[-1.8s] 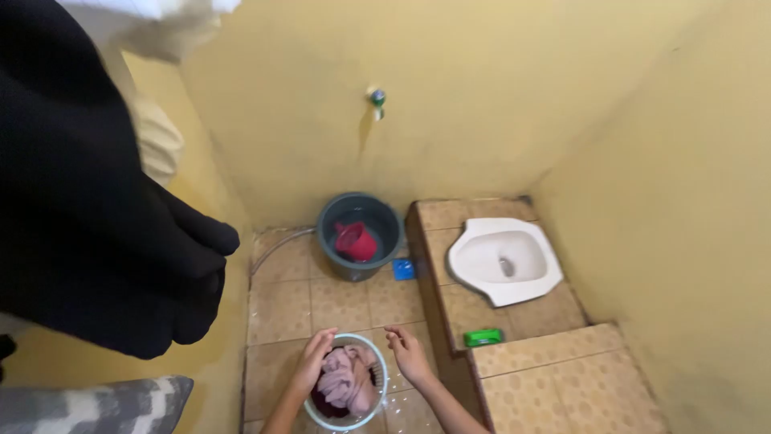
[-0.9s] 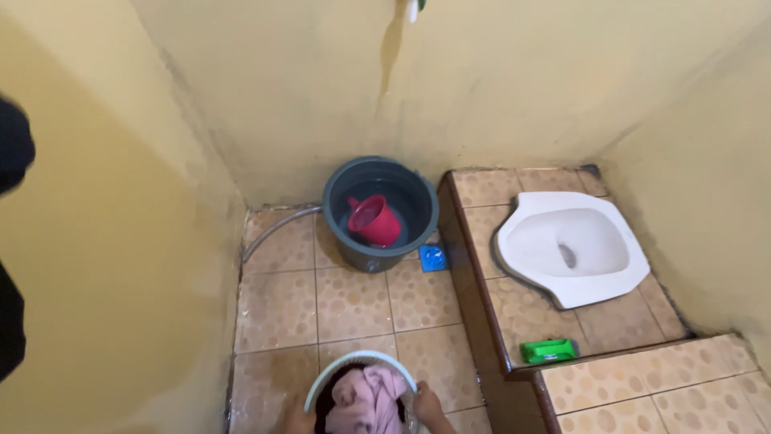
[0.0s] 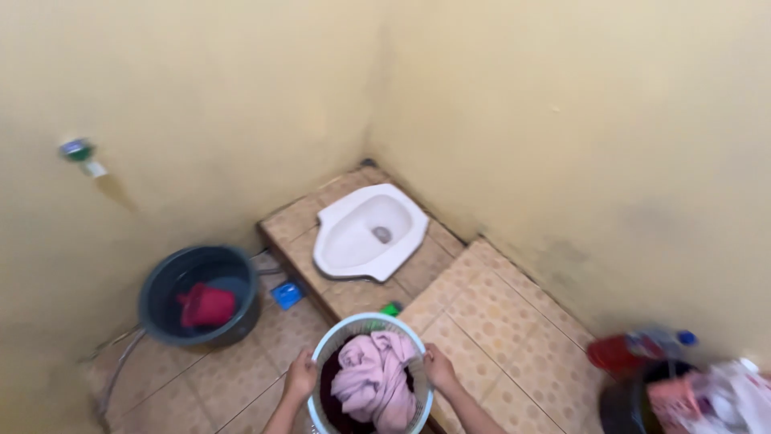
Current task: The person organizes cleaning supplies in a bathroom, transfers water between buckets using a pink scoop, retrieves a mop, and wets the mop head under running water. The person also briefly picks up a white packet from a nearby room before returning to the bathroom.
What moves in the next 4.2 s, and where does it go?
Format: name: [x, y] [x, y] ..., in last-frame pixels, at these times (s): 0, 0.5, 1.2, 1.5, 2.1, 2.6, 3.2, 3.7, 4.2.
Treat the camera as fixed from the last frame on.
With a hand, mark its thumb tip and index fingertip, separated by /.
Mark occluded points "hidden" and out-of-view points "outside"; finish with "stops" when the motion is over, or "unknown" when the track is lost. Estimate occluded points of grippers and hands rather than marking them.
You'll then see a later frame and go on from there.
light blue laundry basket with clothes: [370, 376] [481, 337] [511, 266] [516, 260] [500, 241] stops
white plastic bag with red print: [737, 398] [737, 398] [737, 398] [737, 398] [737, 398] [745, 405] [752, 387] outside [728, 306]
left hand: [313, 360]/[317, 353] [430, 331]/[416, 311] [463, 273]/[466, 250] [468, 266]/[465, 246] [498, 300]/[495, 273] [671, 387]/[652, 369] [667, 374]/[665, 364] outside [738, 334]/[694, 253]
right hand: [425, 354]/[421, 347] [525, 351]/[522, 335] [534, 302]/[538, 304] [540, 296]/[542, 294] [586, 324]/[584, 316] outside [728, 410]/[754, 398] outside [745, 319]/[749, 302]

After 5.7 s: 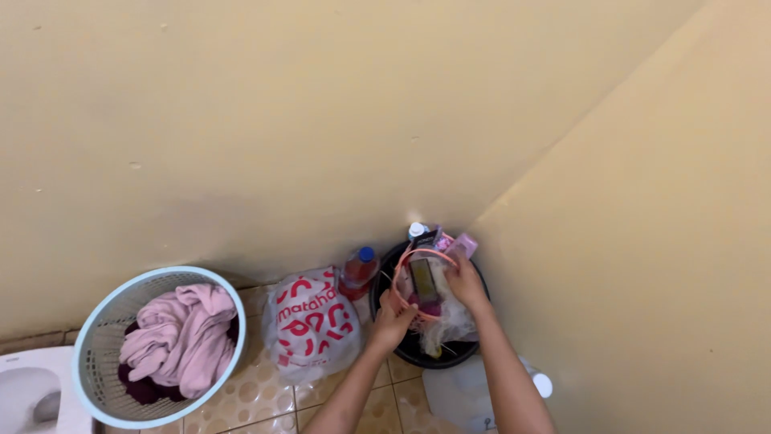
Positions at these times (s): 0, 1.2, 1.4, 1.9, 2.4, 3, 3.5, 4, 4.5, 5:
pink toiletry basket: [431, 285] [429, 291] [404, 313] [293, 400] [310, 373] [296, 378] stops
thin wire hanger: hidden hidden hidden hidden outside outside [70, 399] [73, 415] [157, 327] [150, 341]
left hand: [415, 301]/[388, 289] [392, 322]/[380, 292] [357, 348]/[348, 310] outside/[229, 396] [231, 408]/[241, 406] outside outside outside [90, 353]/[75, 360] [174, 352]/[141, 331]
right hand: [443, 268]/[447, 249] [481, 279]/[476, 263] [468, 303]/[464, 289] [349, 389]/[352, 371] [340, 392]/[342, 383] [331, 400]/[329, 384] [222, 355]/[247, 314] [189, 367]/[214, 327] [233, 315]/[229, 295] [471, 306]/[486, 286]

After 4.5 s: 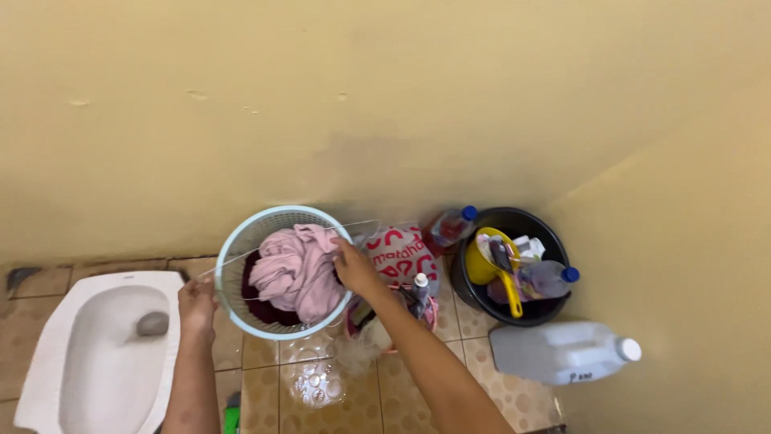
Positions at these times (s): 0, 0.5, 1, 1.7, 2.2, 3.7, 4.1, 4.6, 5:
bottle of pink liquid with blue cap: [538, 281] [533, 278] [533, 279] [527, 283] [499, 319] [453, 300] stops
yellow scoop holding toiletries: [492, 257] [492, 257] [492, 257] [492, 257] [492, 257] [494, 250] [518, 221] [441, 348] [428, 360]
left hand: [213, 276]/[196, 281] [302, 280]/[273, 259] [370, 274]/[352, 248] [434, 287]/[435, 263] [472, 336]/[480, 300] [426, 272]/[426, 260] [430, 260]/[433, 247] [399, 293]/[408, 288] [415, 320]/[424, 320]
right hand: [333, 258]/[329, 240] [552, 273]/[570, 256] [552, 273]/[562, 266] [569, 278]/[580, 267] [504, 323]/[512, 303] [496, 289]/[505, 284] [545, 294]/[545, 283] [493, 385]/[492, 373] [472, 383]/[472, 376]

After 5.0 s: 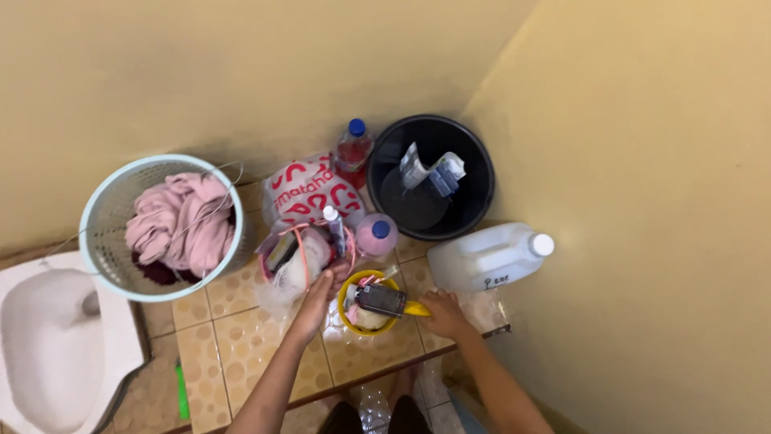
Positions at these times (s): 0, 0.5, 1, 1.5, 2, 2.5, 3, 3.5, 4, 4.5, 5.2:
black bucket: [430, 176] [430, 176] [433, 186] [452, 162] [451, 96] [3, 408] outside [191, 400] [155, 402] stops
bunch of white and blue packets: [432, 171] [432, 171] [432, 171] [432, 171] [432, 171] [432, 171] [432, 171] [262, 345] [233, 366] [202, 387] [234, 342]
left hand: [333, 270]/[348, 267] [358, 209]/[357, 197] [375, 208]/[361, 201] [379, 196]/[373, 194] [349, 153]/[321, 141] outside outside outside [203, 428]/outside [162, 428]/[134, 409] [203, 373]/[180, 357]
right hand: [420, 317]/[421, 310] [428, 301]/[426, 297] [473, 207]/[495, 194] [509, 169]/[524, 162] [572, 125]/[582, 107] [263, 240]/[266, 191] [210, 382]/[189, 361] [248, 366]/[212, 337] [192, 388]/[192, 377] [121, 432]/[125, 426] [211, 348]/[215, 334]

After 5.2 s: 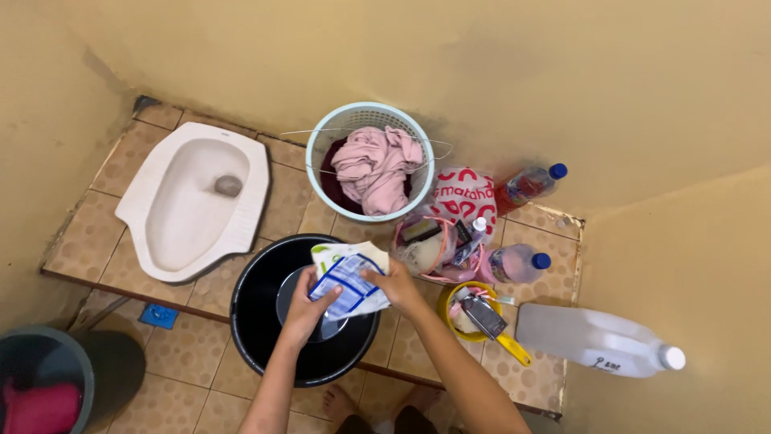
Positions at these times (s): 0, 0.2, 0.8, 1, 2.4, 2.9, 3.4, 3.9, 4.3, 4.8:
bottle of pink liquid with blue cap: [513, 263] [513, 263] [513, 263] [513, 263] [527, 188] [552, 185] stops
yellow scoop holding toiletries: [471, 312] [471, 312] [471, 312] [471, 312] [471, 312] [438, 294] [445, 297] [541, 247] [494, 234] [515, 224]
bunch of white and blue packets: [349, 280] [405, 245] [435, 224] [430, 227] [438, 227] [439, 229] [445, 230] stops
left hand: [344, 288]/[328, 265] [359, 273]/[344, 250] [445, 231]/[440, 223] [455, 228]/[435, 222] [450, 237]/[453, 216] [451, 241]/[456, 221] [445, 245]/[453, 223] [496, 235]/[508, 219] [520, 248]/[527, 235] [546, 290]/[554, 271]
right hand: [357, 273]/[363, 264] [416, 244]/[426, 234] [445, 234]/[448, 230] [439, 237]/[442, 235] [542, 182]/[554, 171] [445, 299]/[461, 294] [463, 293]/[465, 284] [568, 244]/[564, 232] [512, 237]/[514, 229] [549, 233]/[545, 220]

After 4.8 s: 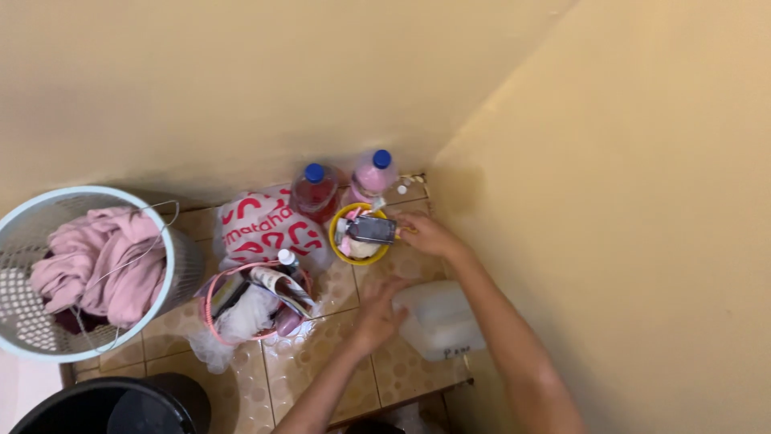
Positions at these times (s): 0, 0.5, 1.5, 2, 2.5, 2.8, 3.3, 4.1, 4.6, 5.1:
black bucket: [114, 410] [114, 410] [114, 410] [114, 410] outside [169, 433] outside outside outside outside
white plastic jerrycan: [443, 319] [451, 300] [428, 220] [433, 237] [433, 237] [433, 237] hidden hidden hidden hidden
left hand: [407, 308]/[410, 280] [441, 278]/[451, 272] [382, 279]/[389, 257] [266, 334]/[277, 306] outside outside outside outside outside outside
right hand: [395, 232]/[389, 216] [454, 310]/[455, 266] [440, 200]/[464, 198] [302, 266]/[293, 242] [203, 384]/[196, 350] [199, 371]/[199, 351] outside outside outside outside

